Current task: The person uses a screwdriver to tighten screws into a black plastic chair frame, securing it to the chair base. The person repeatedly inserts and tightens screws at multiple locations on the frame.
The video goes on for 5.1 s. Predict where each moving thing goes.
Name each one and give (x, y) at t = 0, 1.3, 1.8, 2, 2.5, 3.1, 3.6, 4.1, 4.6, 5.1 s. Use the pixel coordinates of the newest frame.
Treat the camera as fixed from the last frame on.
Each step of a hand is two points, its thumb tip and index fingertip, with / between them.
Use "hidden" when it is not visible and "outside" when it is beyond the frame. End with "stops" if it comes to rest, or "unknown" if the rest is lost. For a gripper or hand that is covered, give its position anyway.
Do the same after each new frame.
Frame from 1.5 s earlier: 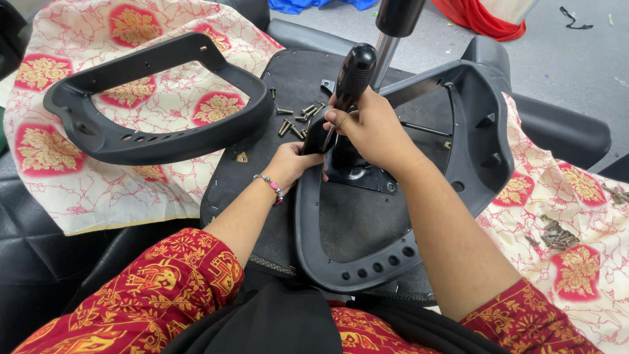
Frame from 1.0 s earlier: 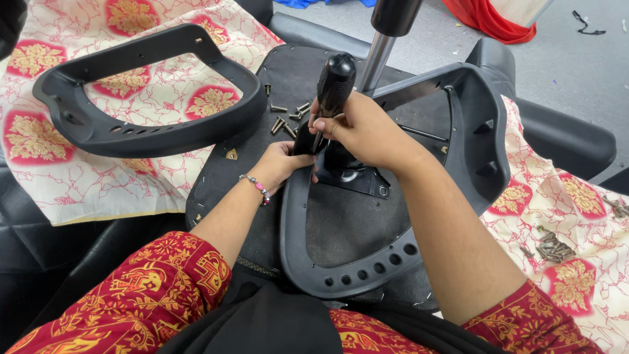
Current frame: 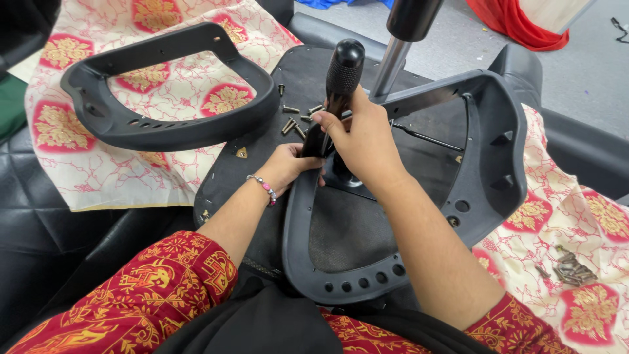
black-handled screwdriver: (340, 90) (369, 98) (366, 91) (356, 88) (352, 86) (356, 83) (331, 83) (331, 76) (383, 98) (377, 102)
right hand: (318, 116)/(335, 98) (343, 115)/(353, 96) (342, 112)/(349, 90) (333, 112)/(338, 88) (331, 112)/(339, 87) (332, 106)/(341, 82) (314, 109)/(327, 77) (310, 103)/(331, 74) (354, 105)/(364, 102) (348, 112)/(359, 105)

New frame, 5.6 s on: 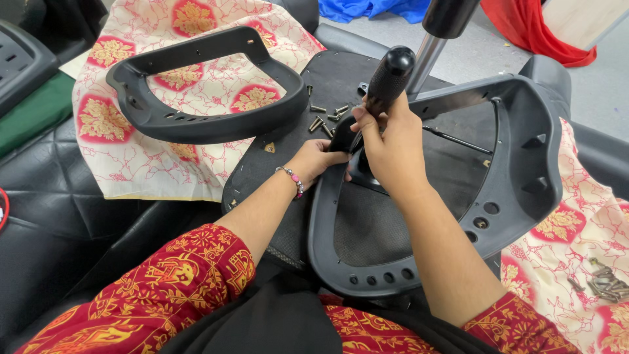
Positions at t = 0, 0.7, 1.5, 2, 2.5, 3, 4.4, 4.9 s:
black-handled screwdriver: (381, 94) (348, 84) (347, 77) (316, 97) (342, 87) (362, 84) (363, 85) (372, 89)
left hand: (349, 157)/(349, 157) (351, 158)/(346, 158) (351, 159)/(346, 158) (355, 149)/(354, 143) (355, 157)/(350, 155) (357, 160)/(347, 160) stops
right hand: (359, 109)/(370, 101) (332, 104)/(348, 82) (331, 106)/(343, 87) (307, 121)/(327, 109) (330, 99)/(343, 104) (327, 103)/(329, 110) (342, 97)/(350, 98) (349, 121)/(350, 115)

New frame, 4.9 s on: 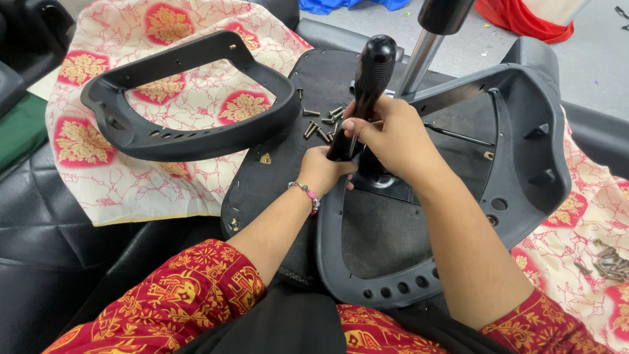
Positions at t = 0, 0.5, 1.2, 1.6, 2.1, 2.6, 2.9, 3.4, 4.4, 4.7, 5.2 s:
black-handled screwdriver: (370, 88) (349, 100) (355, 90) (353, 95) (350, 89) (367, 100) (358, 105) (362, 99) (344, 94) (357, 87) (432, 122)
left hand: (354, 167)/(349, 163) (357, 159)/(349, 160) (353, 167)/(349, 164) (360, 173)/(353, 167) (354, 169)/(348, 166) (356, 168)/(348, 164) (357, 167)/(350, 164) (355, 168)/(349, 164) (359, 165)/(352, 160) (355, 164)/(350, 163) (348, 153)/(348, 155)
right hand: (349, 123)/(349, 117) (334, 115)/(345, 111) (343, 124)/(349, 107) (342, 129)/(343, 118) (332, 124)/(344, 117) (335, 118)/(357, 121) (318, 116)/(331, 108) (343, 119)/(339, 113) (335, 120)/(336, 115) (333, 117)/(342, 116) (390, 130)/(393, 122)

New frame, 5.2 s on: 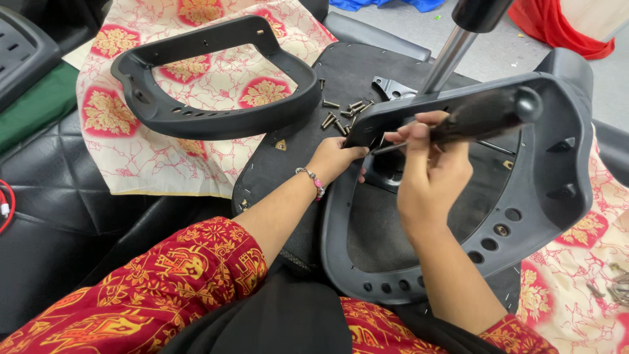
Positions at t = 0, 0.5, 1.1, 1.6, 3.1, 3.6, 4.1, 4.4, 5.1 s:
black-handled screwdriver: (460, 123) (479, 169) (492, 178) (568, 178) (530, 179) (531, 182) (528, 184) (514, 178) (444, 183)
black plastic armrest frame: (548, 167) (544, 169) (542, 194) (559, 146) (550, 164) stops
small screw: hidden hidden hidden (444, 128) (428, 137) hidden hidden hidden hidden
left hand: (366, 150)/(366, 152) (365, 153)/(364, 155) (368, 151)/(364, 151) (357, 142)/(350, 111) (425, 137)/(420, 138) (434, 127)/(425, 128) (433, 118)/(426, 120) (418, 139)/(409, 140) (394, 189)/(393, 183)
right hand: (416, 126)/(420, 119) (440, 163)/(439, 157) (450, 168)/(448, 163) (574, 168)/(543, 163) (545, 170)/(509, 165) (555, 174)/(512, 170) (538, 171)/(512, 173) (498, 167)/(488, 172) (432, 183)/(435, 183)

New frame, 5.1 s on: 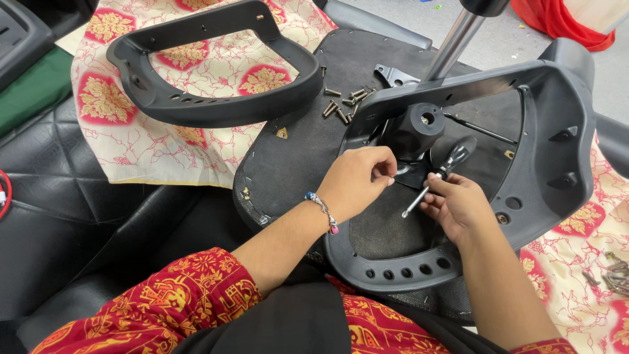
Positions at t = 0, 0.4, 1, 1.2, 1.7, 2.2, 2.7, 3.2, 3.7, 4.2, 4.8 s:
black-handled screwdriver: (442, 174) (444, 163) (448, 154) (442, 163) stops
black plastic armrest frame: (548, 157) (548, 157) (548, 157) (548, 157) (548, 157) (550, 164) (550, 166) (551, 172) (575, 189) (588, 206) (571, 209)
small screw: hidden hidden hidden (395, 172) (386, 171) hidden hidden hidden hidden hidden (356, 181)
left hand: (391, 180)/(389, 173) (389, 180)/(385, 170) (384, 169)/(384, 144) (395, 164)/(387, 144) (389, 161)/(381, 168) (339, 157)/(322, 158) (352, 156)/(342, 158) (351, 150)/(347, 149) (361, 136)/(359, 137) (373, 131)/(368, 138) (355, 173)/(355, 163)
right hand: (430, 174)/(433, 174) (425, 186)/(454, 156) (419, 176)/(432, 167) (398, 173)/(397, 164) (388, 178)/(386, 177) (385, 184)/(379, 185) (354, 199)/(349, 206) (355, 196)/(349, 202) (368, 194)/(363, 198) (356, 192)/(352, 198) (360, 186)/(355, 188)

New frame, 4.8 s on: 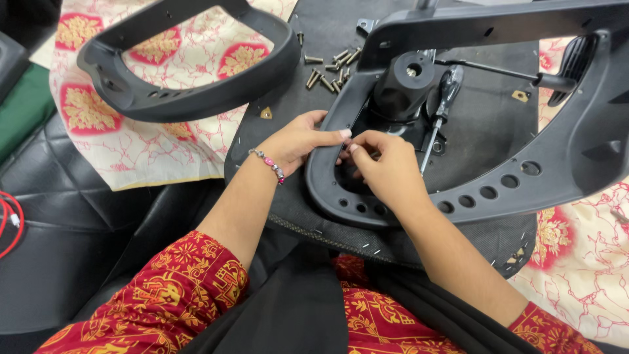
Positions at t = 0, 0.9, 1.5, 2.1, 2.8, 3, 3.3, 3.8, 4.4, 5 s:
black plastic armrest frame: (595, 128) (586, 125) (577, 122) (585, 112) (593, 107) (594, 108) (595, 111) (592, 112) (591, 110) (601, 108)
small screw: (348, 144) (345, 118) hidden hidden (343, 113) (343, 114) (342, 115) (342, 118) (345, 125) hidden
left hand: (346, 135)/(346, 124) (344, 111)/(346, 115) (336, 92)/(339, 113) (336, 93)/(341, 114) (343, 104)/(338, 116) (344, 105)/(339, 118) (344, 109)/(340, 119) (339, 112)/(338, 116) (341, 120)/(341, 120) (343, 126)/(342, 124)
right hand: (352, 148)/(348, 151) (352, 119)/(347, 112) (346, 118)/(350, 115) (343, 120)/(349, 117) (346, 117)/(350, 117) (344, 119)/(349, 118) (342, 122)/(346, 121) (341, 121)/(348, 120) (345, 128)/(351, 129) (444, 150)/(459, 116)

